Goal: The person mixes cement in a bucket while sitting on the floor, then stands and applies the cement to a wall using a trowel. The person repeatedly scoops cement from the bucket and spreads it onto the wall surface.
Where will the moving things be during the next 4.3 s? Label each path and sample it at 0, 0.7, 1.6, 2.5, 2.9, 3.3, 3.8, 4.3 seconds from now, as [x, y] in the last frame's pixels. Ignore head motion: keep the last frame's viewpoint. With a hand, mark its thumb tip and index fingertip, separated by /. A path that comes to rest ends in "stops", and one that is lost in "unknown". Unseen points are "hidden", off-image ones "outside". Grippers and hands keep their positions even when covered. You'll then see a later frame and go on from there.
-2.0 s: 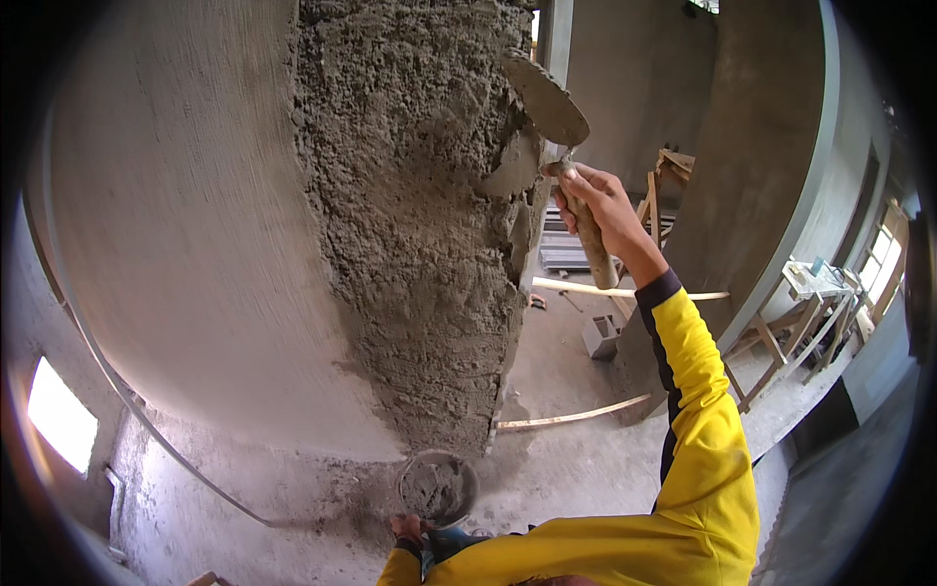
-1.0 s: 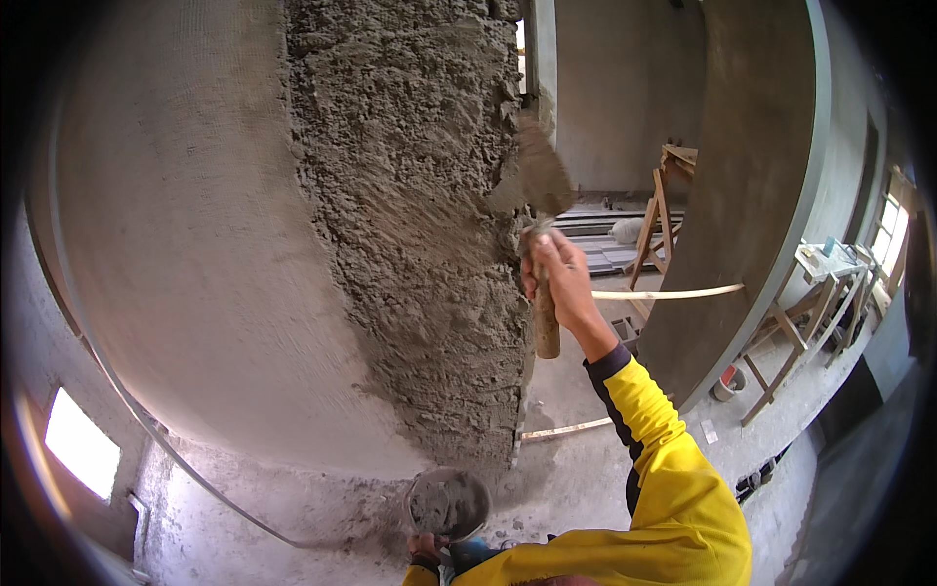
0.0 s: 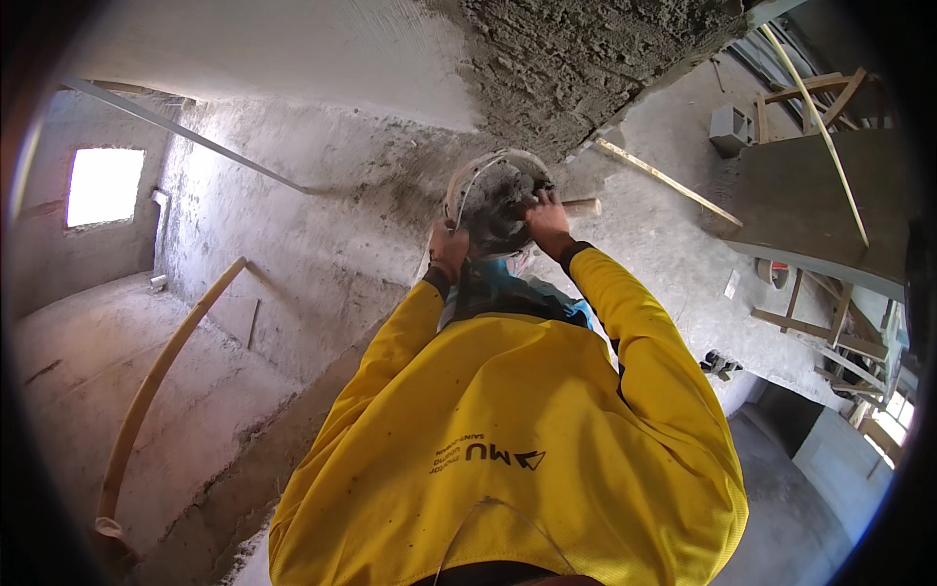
wooden-handled steel trowel: [527, 209] [617, 187] hidden hidden hidden [532, 178] [508, 187] [521, 212]
round bucket of cement: [499, 201] [493, 190] [480, 177] [477, 180] [482, 184] [482, 178] [483, 187] [485, 177]
left hand: [461, 230]/[458, 225] [457, 220]/[455, 226] [447, 205]/[443, 196] [445, 202]/[443, 198] [448, 207]/[450, 206] [449, 205]/[451, 204] [449, 220]/[452, 222] [460, 222]/[444, 222]
right hand: [531, 218]/[527, 209] [598, 189]/[613, 170] unknown

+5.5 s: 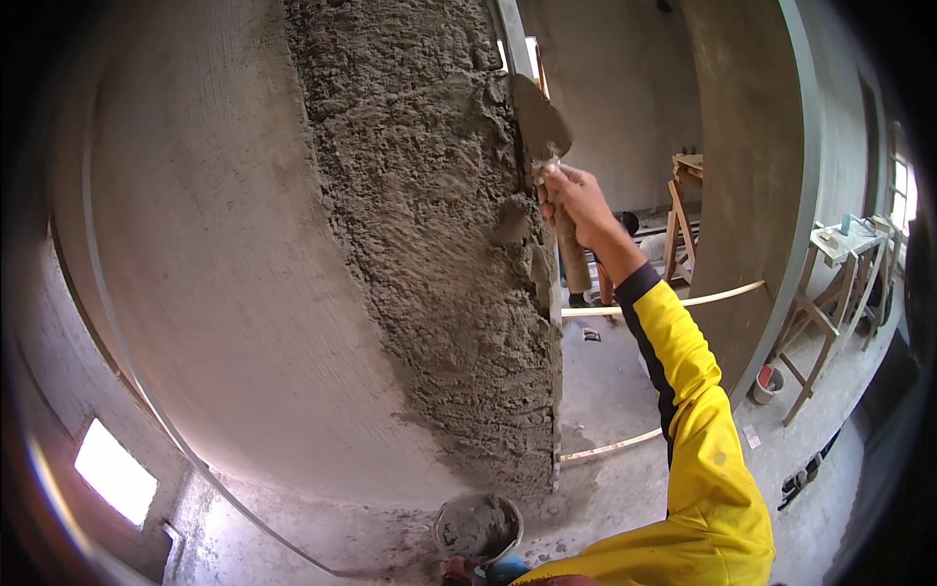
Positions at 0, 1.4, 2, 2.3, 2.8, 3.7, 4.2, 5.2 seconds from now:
wooden-handled steel trowel: [550, 158] [503, 505] [513, 523] [529, 543] [565, 512] [554, 131] [529, 139] [531, 324]
round bucket of cement: [479, 530] [477, 533] [496, 530] [499, 534] [494, 535] [480, 530] stops
left hand: [482, 559]/[471, 563] [478, 571]/[469, 573] [476, 562]/[474, 565] [472, 564]/[465, 560] [488, 570]/[477, 571] [461, 545]/[466, 550] [458, 552]/[460, 554] [459, 560]/[455, 559]
right hand: [546, 169]/[535, 180] [515, 501]/[516, 493] [514, 540]/[515, 535] [534, 546]/[532, 541] [558, 515]/[564, 503] [553, 141]/[547, 156] [525, 150]/[520, 166] [530, 338]/[534, 322]

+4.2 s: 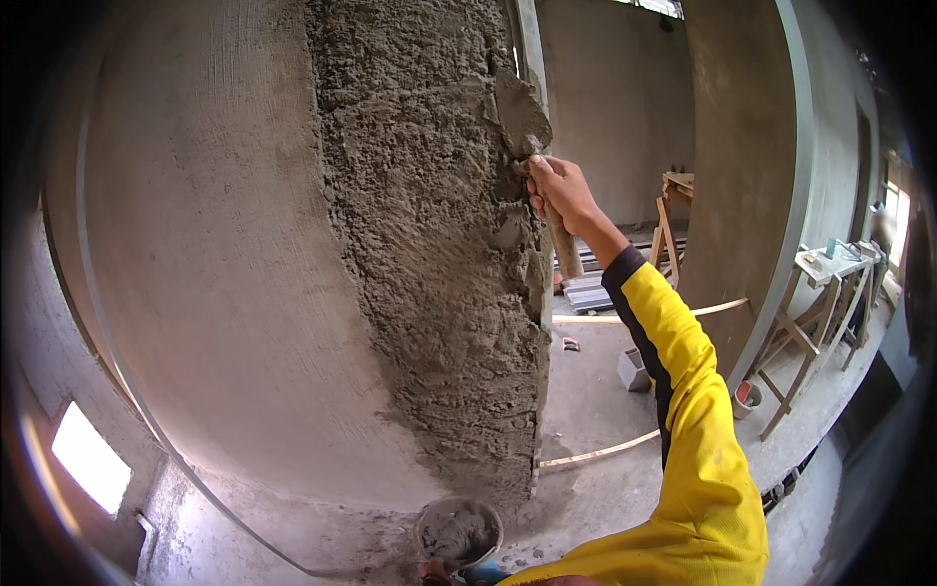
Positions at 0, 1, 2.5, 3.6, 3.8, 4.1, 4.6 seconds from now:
wooden-handled steel trowel: [534, 149] [523, 329] [569, 315] [575, 102] [554, 118] [563, 149] [564, 284]
left hand: [437, 556]/[439, 557] [438, 564]/[434, 562] [451, 553]/[443, 550] [453, 556]/[445, 555] [451, 561]/[444, 560] [453, 558]/[452, 557] [467, 565]/[452, 567]
right hand: [530, 159]/[523, 175] [522, 343]/[526, 328] [563, 332]/[572, 327] [573, 107]/[587, 126] [539, 114]/[545, 136] [549, 154]/[554, 167] [553, 301]/[562, 304]

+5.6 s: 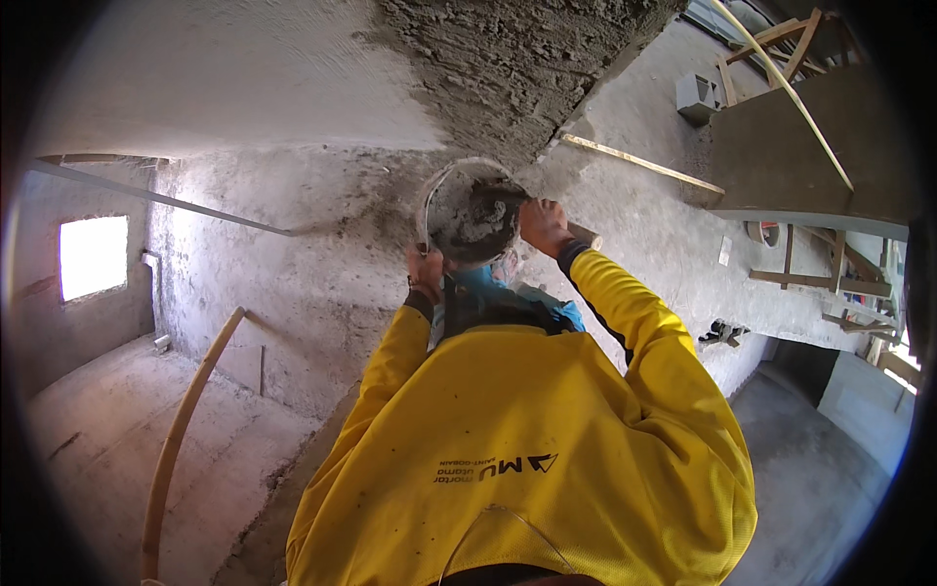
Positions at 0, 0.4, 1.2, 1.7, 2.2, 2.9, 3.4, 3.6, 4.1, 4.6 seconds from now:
wooden-handled steel trowel: [520, 209] [461, 236] [418, 175] [743, 403] [455, 27] outside [326, 37] [440, 136] [406, 136] [359, 229]
round bucket of cement: [474, 212] [458, 212] [391, 171] [290, 168] [286, 195] [302, 200] [283, 205] [285, 203] [303, 194] [350, 206]
left hand: [436, 249]/[432, 244] [418, 232]/[420, 232] [358, 169]/[360, 170] [280, 185]/[279, 186] [267, 216]/[262, 215] [269, 224]/[264, 227] [267, 231]/[265, 227] [269, 222]/[266, 221] [281, 216]/[273, 223] [305, 203]/[308, 198]
right hand: [522, 224]/[524, 216] [460, 249]/[460, 247] [409, 190]/[404, 185] outside/[779, 216] [409, 81]/[447, 65] outside [305, 46]/[321, 26] [376, 94]/[462, 101] [383, 169]/[409, 148] [361, 236]/[367, 238]

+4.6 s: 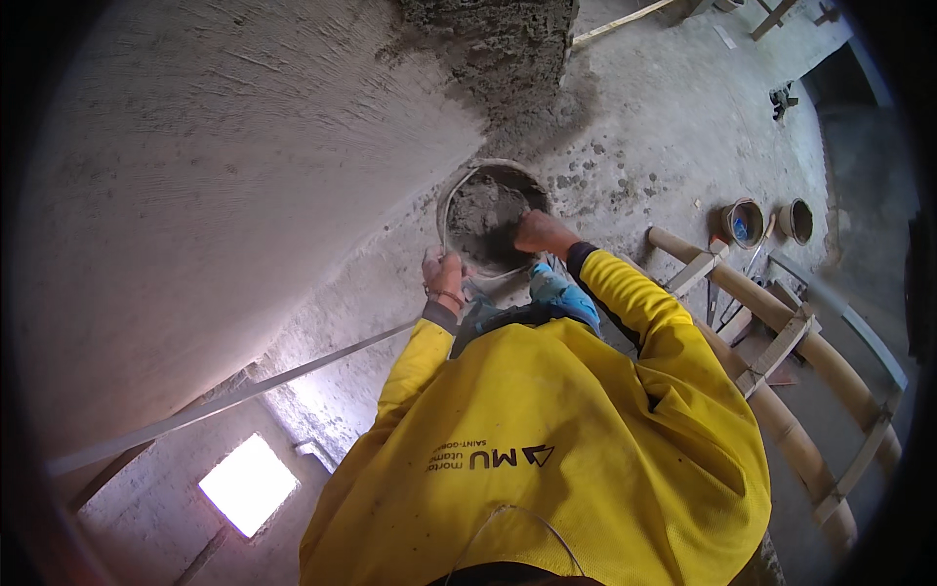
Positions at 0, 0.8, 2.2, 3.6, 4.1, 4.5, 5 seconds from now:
wooden-handled steel trowel: [512, 234] [589, 167] outside [461, 253] [454, 265] [684, 134] [454, 205]
round bucket of cement: [493, 218] [462, 208] [420, 275] [449, 243] [422, 247] [390, 275] [379, 291]
left hand: [452, 251]/[449, 247] [439, 249]/[438, 250] [423, 300]/[415, 311] [424, 282]/[416, 278] [395, 280]/[395, 277] [365, 298]/[368, 295] [373, 327]/[374, 322]
right hand: [521, 238]/[526, 237] [594, 175]/[581, 178] outside [472, 258]/[477, 255] [462, 264]/[464, 281] [535, 98]/[616, 79] [452, 214]/[463, 184]

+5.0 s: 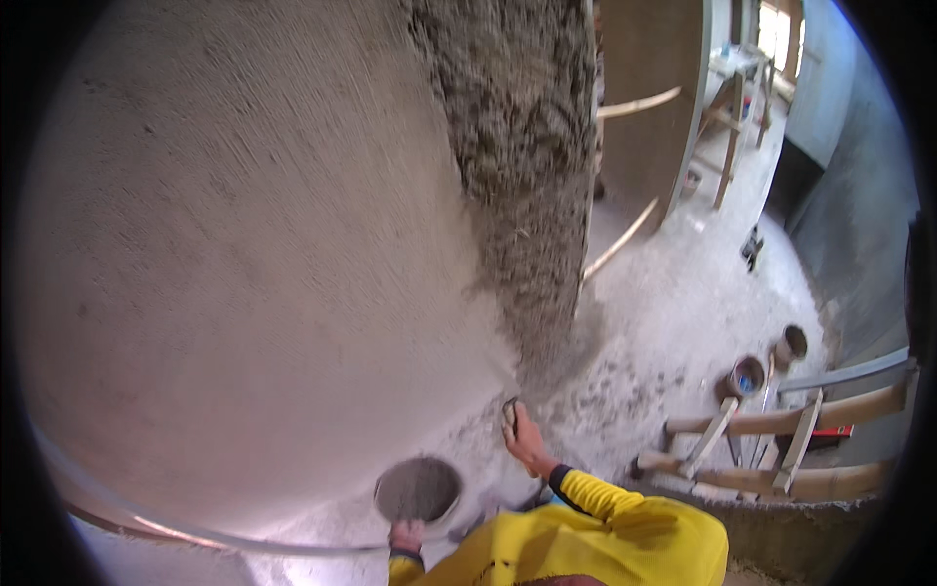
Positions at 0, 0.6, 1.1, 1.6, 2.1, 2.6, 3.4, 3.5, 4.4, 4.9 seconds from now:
wooden-handled steel trowel: [509, 410] [497, 224] [515, 441] [523, 469] [634, 306] [528, 246] [496, 452] [500, 455] [698, 126] [496, 450]
round bucket of cement: [419, 492] [448, 472] [478, 440] [495, 451] [438, 472] [412, 514] [493, 431] [492, 431] [422, 495] [462, 454]
left hand: [409, 523]/[411, 519] [447, 505]/[436, 511] [452, 469]/[445, 467] [455, 474]/[452, 475] [416, 489]/[420, 484] [411, 536]/[410, 531] [460, 456]/[458, 458] [458, 456]/[456, 458] [426, 511]/[420, 517] [445, 479]/[445, 481]
right hand: [508, 418]/[517, 394] [449, 230]/[465, 223] [530, 438]/[531, 436] [531, 471]/[535, 478] [608, 347]/[610, 317] [536, 286]/[539, 267] [508, 456]/[514, 464] [508, 455]/[516, 463] [648, 122]/[681, 115] [514, 453]/[514, 450]

